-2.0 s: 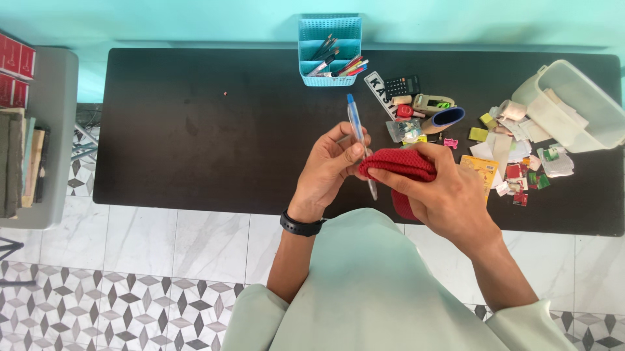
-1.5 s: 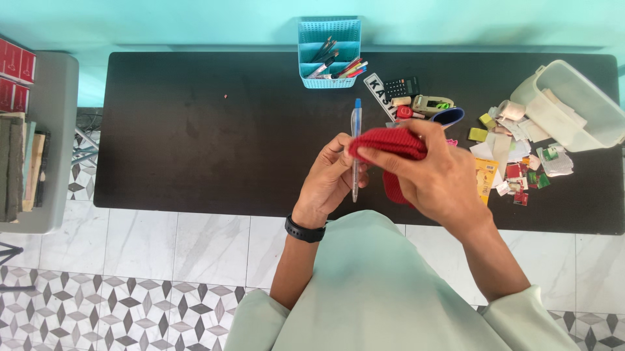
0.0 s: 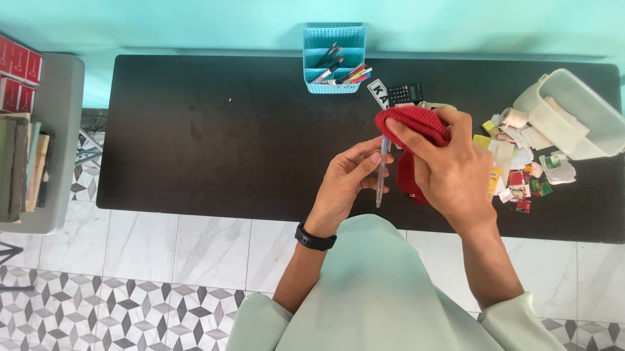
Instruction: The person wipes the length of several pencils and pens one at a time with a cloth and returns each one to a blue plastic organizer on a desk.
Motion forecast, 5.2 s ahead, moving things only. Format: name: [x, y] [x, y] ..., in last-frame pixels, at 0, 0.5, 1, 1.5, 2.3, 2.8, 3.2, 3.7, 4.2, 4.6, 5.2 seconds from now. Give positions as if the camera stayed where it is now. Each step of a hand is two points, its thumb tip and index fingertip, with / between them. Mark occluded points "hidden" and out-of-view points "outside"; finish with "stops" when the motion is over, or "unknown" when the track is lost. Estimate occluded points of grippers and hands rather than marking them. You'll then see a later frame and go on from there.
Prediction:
clear pen with blue top: [383, 164] [371, 144] [380, 153] [380, 167] [368, 167] [368, 171] [372, 172] [366, 162] [372, 171] [378, 172] [361, 151]
red knitted cloth: [412, 135] [395, 188] [403, 173] [402, 161] [394, 182] [394, 171] [399, 163] [391, 204] [398, 171] [397, 167] [391, 210]
left hand: [376, 157]/[387, 142] [365, 144]/[372, 124] [374, 153]/[381, 137] [374, 161]/[382, 145] [358, 157]/[366, 142] [364, 173]/[369, 149] [370, 173]/[373, 150] [359, 160]/[366, 139] [367, 164]/[377, 148] [371, 164]/[381, 148] [355, 149]/[359, 128]
right hand: [419, 144]/[395, 121] [398, 198]/[375, 183] [409, 185]/[386, 167] [405, 170]/[385, 147] [393, 193]/[374, 176] [399, 178]/[375, 160] [404, 172]/[384, 148] [395, 208]/[375, 188] [400, 180]/[381, 158] [400, 178]/[380, 152] [393, 216]/[374, 195]

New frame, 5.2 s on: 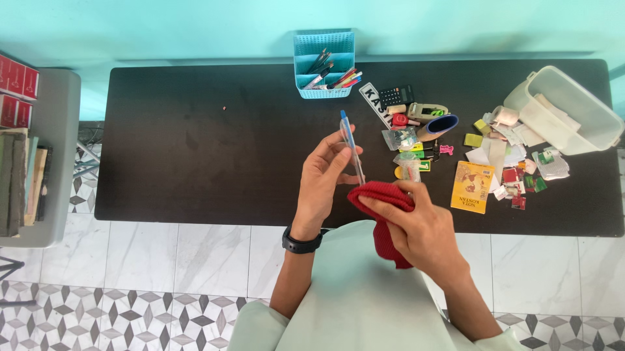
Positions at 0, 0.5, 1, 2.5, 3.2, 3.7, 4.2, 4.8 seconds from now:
clear pen with blue top: [353, 152] [379, 179] [361, 158] [354, 156] [373, 189] [370, 184] [362, 160] [382, 193]
red knitted cloth: [385, 210] [398, 158] [386, 199] [385, 202] [393, 184] [393, 184] [399, 224] [404, 182]
left hand: [348, 151]/[351, 129] [372, 170]/[378, 145] [353, 151]/[355, 126] [344, 148]/[352, 131] [360, 169]/[374, 153] [366, 173]/[373, 150] [357, 151]/[365, 130] [380, 185]/[383, 152]
right hand: [387, 215]/[367, 196] [402, 168]/[384, 140] [389, 204]/[368, 182] [387, 206]/[366, 183] [398, 191]/[379, 168] [395, 190]/[380, 165] [404, 229]/[384, 208] [408, 189]/[393, 169]

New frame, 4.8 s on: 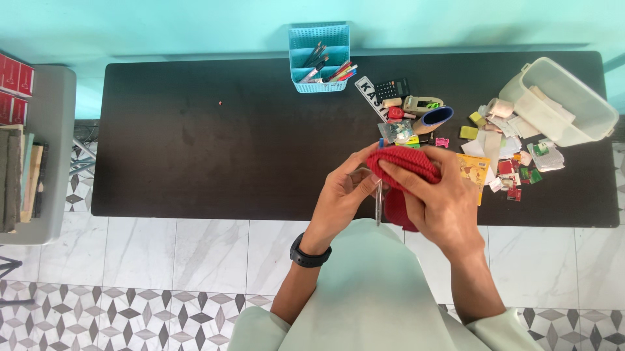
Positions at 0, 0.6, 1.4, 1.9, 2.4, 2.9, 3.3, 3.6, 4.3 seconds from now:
clear pen with blue top: [379, 185] [370, 183] [368, 180] [368, 182] [370, 178] [369, 172] [369, 173] [371, 168] [364, 171]
red knitted cloth: [400, 175] [392, 178] [388, 185] [391, 181] [394, 184] [394, 185] [396, 179] [398, 177] [390, 181]
left hand: [377, 177]/[379, 145] [372, 175]/[369, 138] [367, 170]/[371, 135] [368, 168]/[378, 145] [370, 171]/[378, 147] [367, 170]/[374, 140] [366, 169]/[377, 140] [366, 165]/[379, 139] [362, 155]/[374, 136]
right hand: [404, 181]/[389, 161] [395, 183]/[378, 160] [392, 187]/[377, 160] [393, 179]/[381, 150] [400, 180]/[388, 153] [400, 181]/[391, 154] [403, 175]/[394, 146] [403, 173]/[391, 144] [393, 181]/[379, 155]

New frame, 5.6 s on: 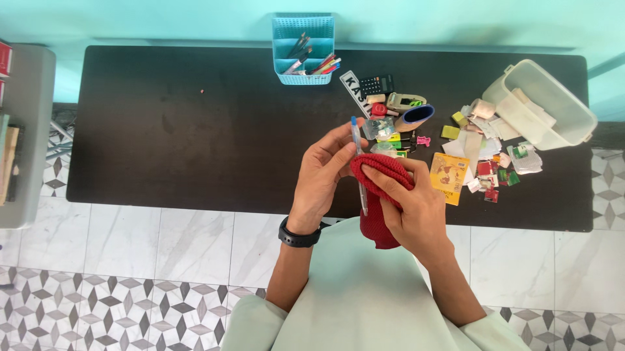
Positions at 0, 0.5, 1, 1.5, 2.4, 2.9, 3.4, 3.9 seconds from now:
clear pen with blue top: [360, 166] [360, 155] [370, 178] [365, 170] [361, 135] [344, 129] [339, 139] [323, 122]
red knitted cloth: [380, 191] [387, 219] [391, 181] [390, 169] [390, 179] [363, 161] [353, 127] [342, 161]
left hand: [351, 145]/[358, 123] [353, 141]/[346, 106] [359, 150]/[366, 125] [360, 152]/[361, 124] [333, 139]/[330, 136] [347, 152]/[348, 125] [341, 157]/[340, 122] [326, 143]/[323, 109]
right hand: [381, 192]/[369, 168] [392, 222]/[375, 201] [394, 181]/[378, 162] [388, 167]/[373, 139] [394, 170]/[388, 145] [365, 163]/[348, 144] [357, 131]/[342, 103] [345, 163]/[329, 140]

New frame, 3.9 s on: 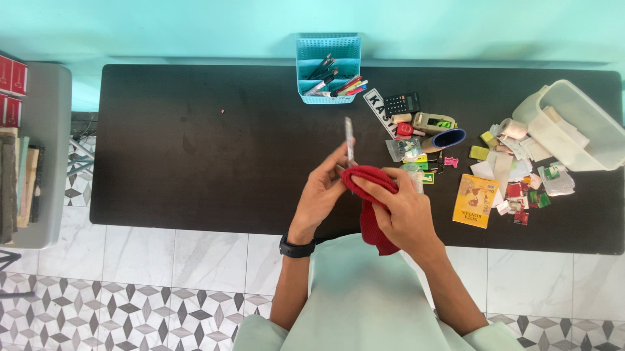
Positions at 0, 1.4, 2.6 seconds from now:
clear pen with blue top: [351, 156] [343, 136] hidden
red knitted cloth: [372, 200] [360, 193] [333, 159]
left hand: [354, 178]/[350, 142] [343, 149]/[342, 135] [329, 122]/[332, 118]
right hand: [374, 200]/[359, 178] [360, 168]/[362, 143] [335, 132]/[338, 118]

